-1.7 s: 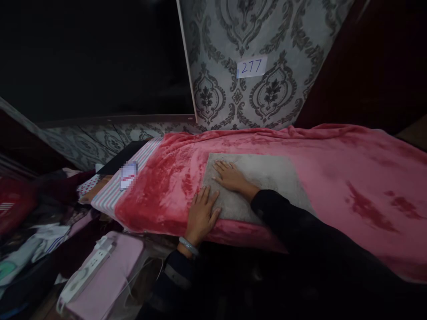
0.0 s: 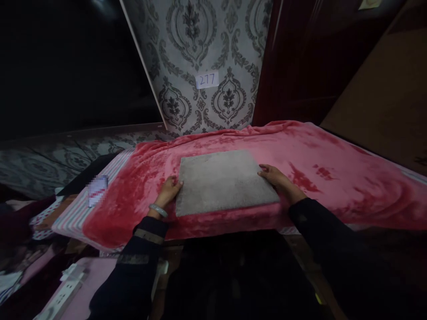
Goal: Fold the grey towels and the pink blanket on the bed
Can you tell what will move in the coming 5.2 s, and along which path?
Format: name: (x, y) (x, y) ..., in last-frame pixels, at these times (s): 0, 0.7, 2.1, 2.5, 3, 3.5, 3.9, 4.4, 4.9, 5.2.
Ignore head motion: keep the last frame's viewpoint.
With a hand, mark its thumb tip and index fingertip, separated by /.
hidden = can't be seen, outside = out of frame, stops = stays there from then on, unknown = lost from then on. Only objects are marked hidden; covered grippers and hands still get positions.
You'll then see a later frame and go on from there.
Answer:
left hand: (184, 180)/(179, 176) (209, 172)/(205, 162) (210, 170)/(206, 161) (221, 182)/(218, 169) (232, 199)/(229, 184) (209, 211)/(208, 197) (204, 207)/(204, 194) (203, 213)/(205, 199) stops
right hand: (257, 172)/(258, 161) (216, 169)/(217, 160) (251, 182)/(255, 172) (245, 181)/(243, 170) (235, 192)/(233, 180) (236, 193)/(233, 181) (206, 186)/(198, 177) (184, 176)/(185, 166) (185, 172)/(185, 163) (181, 181)/(180, 170)

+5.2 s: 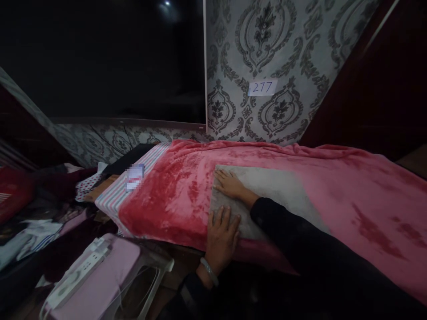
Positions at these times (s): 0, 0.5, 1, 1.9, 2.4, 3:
left hand: (235, 231)/(241, 216) (234, 228)/(239, 217) (232, 175)/(231, 168) (233, 174)/(231, 168) (239, 203)/(236, 188) (236, 203)/(234, 189)
right hand: (213, 186)/(212, 174) (220, 180)/(222, 171) (235, 179)/(233, 171) (282, 189)/(285, 179) (258, 205)/(259, 191) (317, 230)/(316, 214)

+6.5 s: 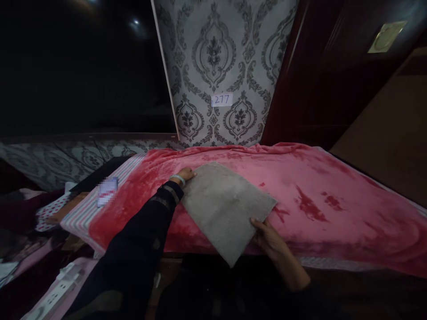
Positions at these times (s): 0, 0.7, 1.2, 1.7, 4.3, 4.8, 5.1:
grey towel: (224, 206) (217, 201) (217, 199) (215, 199) (224, 199) (218, 196) (217, 196)
left hand: (198, 174)/(195, 173) (220, 180)/(220, 171) (221, 182)/(220, 173) (180, 202)/(180, 197) (193, 188)/(193, 184) (194, 190)/(192, 181) (194, 189)/(191, 180)
right hand: (249, 218)/(252, 212) (230, 221)/(233, 217) (228, 224)/(232, 218) (227, 223)/(229, 217) (240, 181)/(239, 181) unknown

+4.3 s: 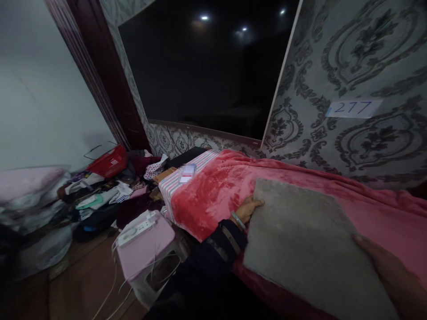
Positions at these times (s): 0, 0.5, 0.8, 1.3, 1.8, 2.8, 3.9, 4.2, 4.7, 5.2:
grey towel: (310, 242) (304, 234) (303, 233) (301, 230) stops
left hand: (267, 204)/(267, 198) (269, 207)/(267, 195) (269, 206)/(266, 194) (280, 202)/(279, 186) (300, 215)/(305, 205) (329, 210)/(333, 202) (295, 204)/(300, 192) (290, 207)/(294, 197) (278, 200)/(277, 190) (255, 201)/(251, 192)

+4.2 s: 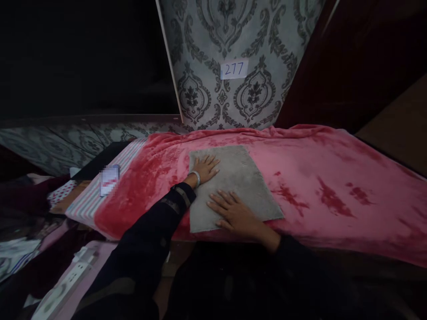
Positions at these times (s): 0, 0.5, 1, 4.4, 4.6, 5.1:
left hand: (218, 171)/(219, 161) (208, 169)/(206, 161) (191, 180)/(186, 173) unknown
right hand: (215, 224)/(206, 205) (230, 231)/(220, 213) (267, 174)/(267, 173) unknown

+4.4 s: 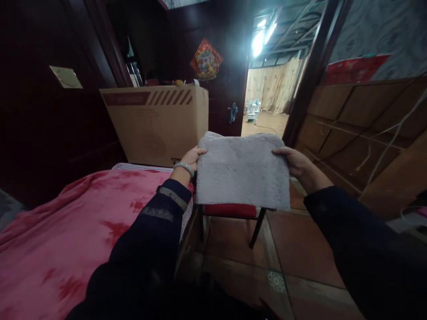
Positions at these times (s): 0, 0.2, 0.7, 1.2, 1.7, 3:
right hand: (270, 155)/(265, 151) (270, 158)/(269, 152) (272, 157)/(270, 151) (267, 155)/(263, 149) (243, 159)/(241, 156) (249, 170)/(251, 153)

